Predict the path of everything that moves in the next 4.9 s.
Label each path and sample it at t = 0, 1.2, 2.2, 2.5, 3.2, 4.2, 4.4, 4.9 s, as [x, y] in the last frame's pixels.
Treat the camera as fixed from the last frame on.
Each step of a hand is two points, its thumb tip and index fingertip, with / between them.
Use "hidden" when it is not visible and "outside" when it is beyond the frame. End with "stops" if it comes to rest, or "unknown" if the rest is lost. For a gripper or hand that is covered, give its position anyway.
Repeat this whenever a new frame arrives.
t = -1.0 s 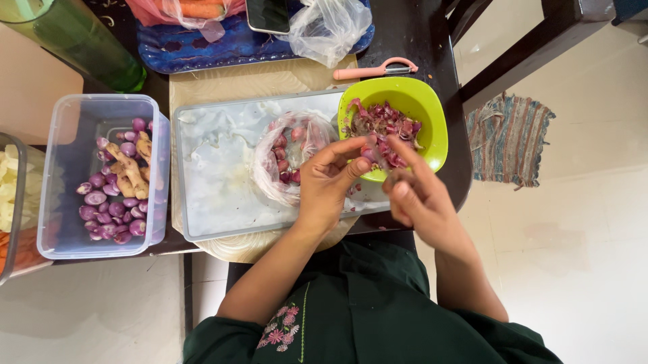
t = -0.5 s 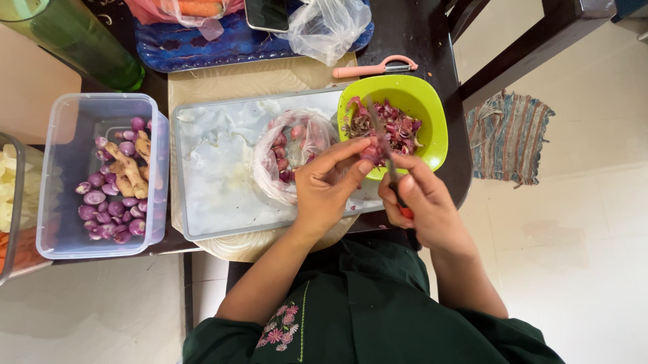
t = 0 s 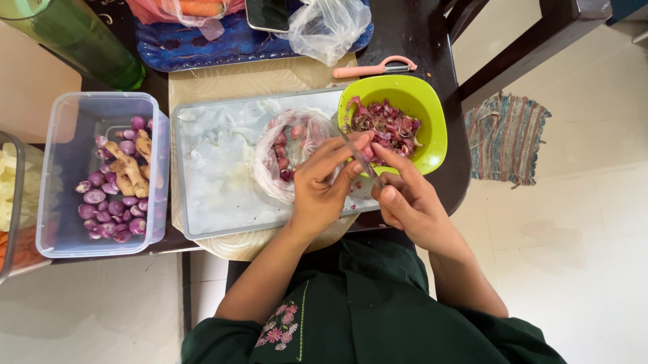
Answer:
small purple shallot: [366, 151] [358, 161] [361, 158] [358, 159] [359, 161] [360, 168] [358, 165] [349, 161]
knife with red and black handle: [376, 180] [375, 177] [373, 185] [381, 176] [410, 174] [386, 178] [372, 191] [360, 188]
left hand: [364, 162]/[368, 137] [362, 171]/[354, 138] [353, 170]/[356, 147] [351, 168]/[359, 145] [358, 168]/[357, 148] [358, 178]/[358, 154] [355, 175]/[354, 153] [345, 175]/[347, 157]
right hand: [388, 191]/[377, 151] [385, 190]/[375, 161] [381, 196]/[372, 157] [396, 184]/[378, 157] [418, 159]/[411, 130] [398, 181]/[381, 153] [377, 203]/[371, 158] [369, 201]/[365, 164]

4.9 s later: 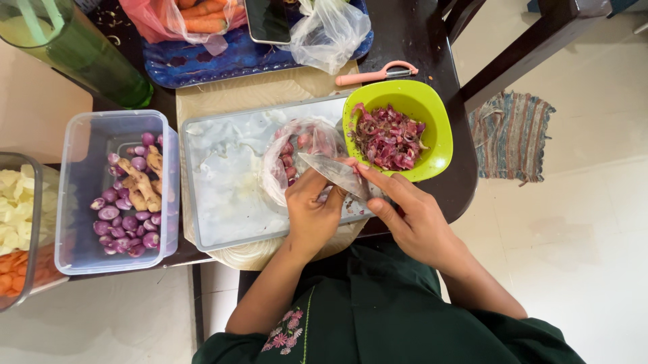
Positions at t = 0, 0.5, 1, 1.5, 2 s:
knife with red and black handle: [361, 192] [403, 156] [371, 183] [371, 188] [383, 178]
right hand: [371, 205]/[366, 169] [407, 165]/[399, 139] [377, 199]/[370, 166] [377, 201]/[371, 164] [395, 187]/[379, 159]

